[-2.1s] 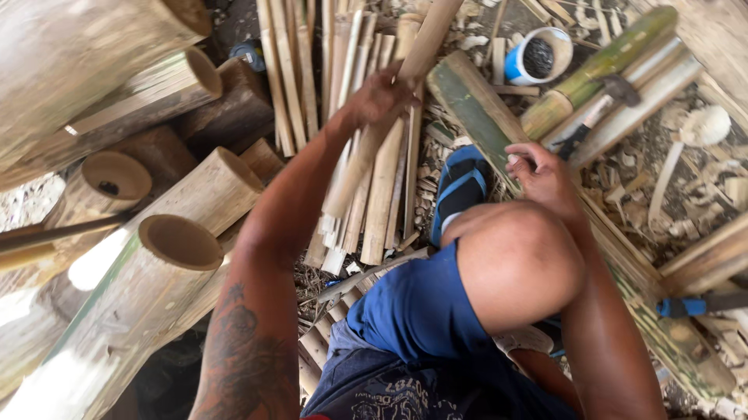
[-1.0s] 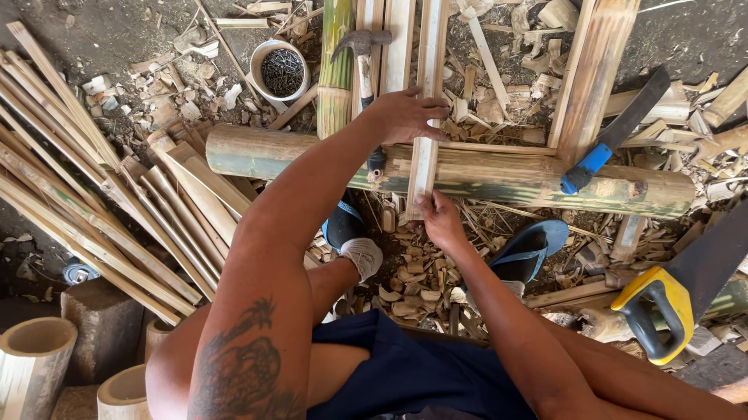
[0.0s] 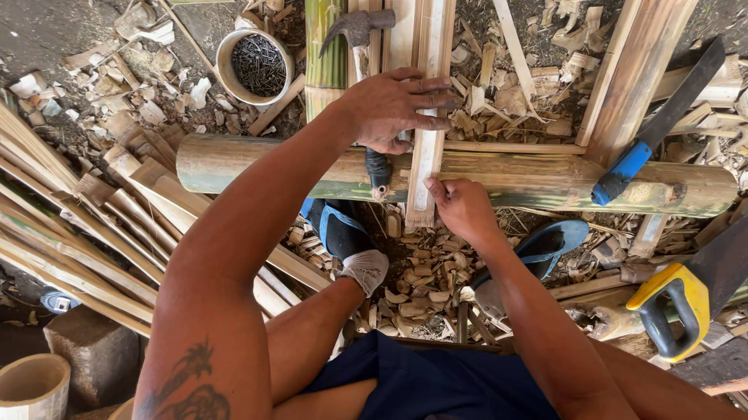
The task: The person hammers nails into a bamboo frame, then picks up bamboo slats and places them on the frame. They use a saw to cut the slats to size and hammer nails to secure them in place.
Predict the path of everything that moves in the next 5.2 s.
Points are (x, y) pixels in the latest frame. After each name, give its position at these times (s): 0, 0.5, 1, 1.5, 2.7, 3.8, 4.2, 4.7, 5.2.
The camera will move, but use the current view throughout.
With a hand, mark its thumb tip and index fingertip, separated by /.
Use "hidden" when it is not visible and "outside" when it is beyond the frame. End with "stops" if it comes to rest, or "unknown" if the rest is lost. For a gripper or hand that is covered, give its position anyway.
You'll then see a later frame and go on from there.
pale split bamboo slat: (431, 103) (431, 99) (451, 104) (469, 147) (517, 214) (551, 217) (515, 235) (522, 229) (551, 230)
machete with blue handle: (660, 124) (660, 124) (660, 124) (672, 119) (572, 173) (644, 188) (594, 159) (591, 173) (643, 166)
left hand: (407, 150)/(451, 125) (407, 153)/(449, 125) (433, 167)/(472, 128) (539, 156)/(521, 126) (511, 244)/(500, 203) (525, 265)/(526, 237) (507, 264)/(504, 234) (505, 268)/(505, 242) (548, 243)/(550, 217)
right hand: (426, 177)/(440, 202) (425, 182)/(430, 202) (461, 206)/(458, 212) (623, 155)/(639, 158) (566, 246)/(583, 241) (622, 247)/(651, 236) (588, 231)/(609, 218) (579, 236)/(594, 229) (613, 236)/(613, 228)

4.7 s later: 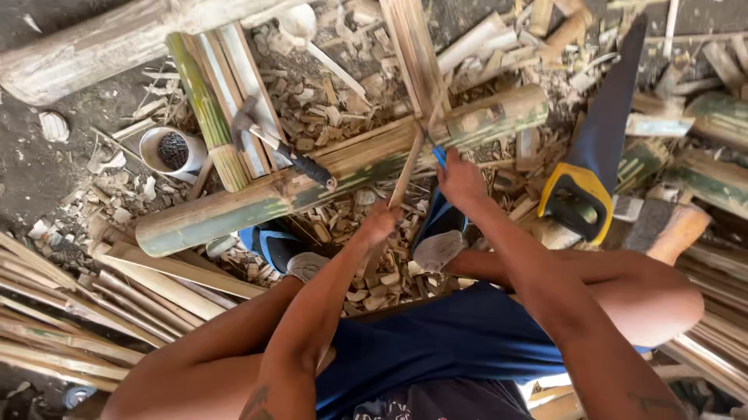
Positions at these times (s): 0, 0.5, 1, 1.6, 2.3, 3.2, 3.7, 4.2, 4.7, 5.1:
pale split bamboo slat: (401, 187) (431, 177) (299, 107) (268, 103) (219, 112) (206, 103) (264, 98) (267, 96) (257, 98) (257, 98)
claw hammer with black grip: (280, 147) (280, 147) (280, 147) (280, 147) (280, 147) (280, 147) (280, 147) (280, 147) (303, 146) (355, 163)
machete with blue handle: (423, 126) (466, 108) (476, 103) stops
left hand: (401, 220)/(400, 205) (426, 189)/(425, 172) (315, 130)/(347, 98) (276, 185)/(294, 165) (181, 159)/(186, 159) (191, 141)/(186, 136) (272, 159)/(268, 154) (268, 155)/(265, 154) (294, 155)/(296, 149) (303, 170)/(303, 163)
right hand: (439, 171)/(451, 163) (474, 164)/(479, 160) (370, 147)/(368, 133) (297, 134)/(310, 137) (297, 140)/(296, 123) (247, 143)/(246, 125) (303, 133)/(310, 128) (300, 135)/(310, 136) (311, 186)/(310, 169) (359, 186)/(369, 188)

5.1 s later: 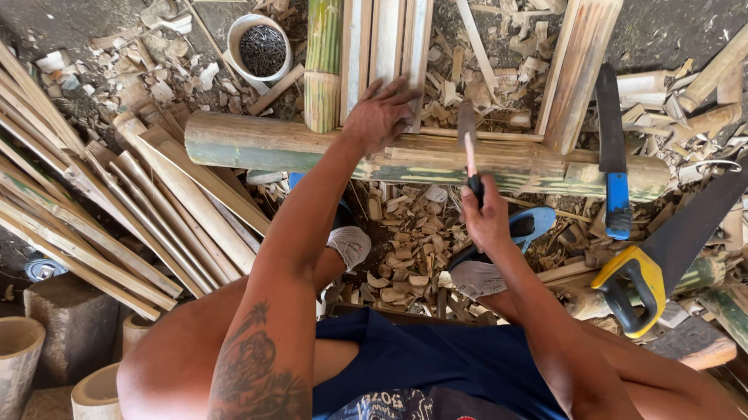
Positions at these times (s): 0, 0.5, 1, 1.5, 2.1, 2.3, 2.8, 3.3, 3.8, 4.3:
claw hammer with black grip: (471, 161) (442, 160) (459, 166) (439, 167) (498, 226) (451, 154) (472, 181) (397, 82) (390, 71) (434, 59)
left hand: (401, 136)/(406, 129) (402, 132)/(415, 118) (401, 132)/(406, 131) (393, 115)/(417, 98) (388, 127)/(423, 98) (399, 134)/(420, 86) (385, 122)/(419, 89) (309, 69)/(313, 55) (272, 57)/(269, 60) outside
right hand: (463, 188)/(470, 193) (444, 188)/(452, 184) (456, 192)/(464, 186) (442, 188)/(452, 184) (462, 232)/(474, 208) (448, 181)/(457, 162) (463, 199)/(467, 178) (401, 109)/(403, 117) (396, 105)/(405, 118) (424, 104)/(421, 115)

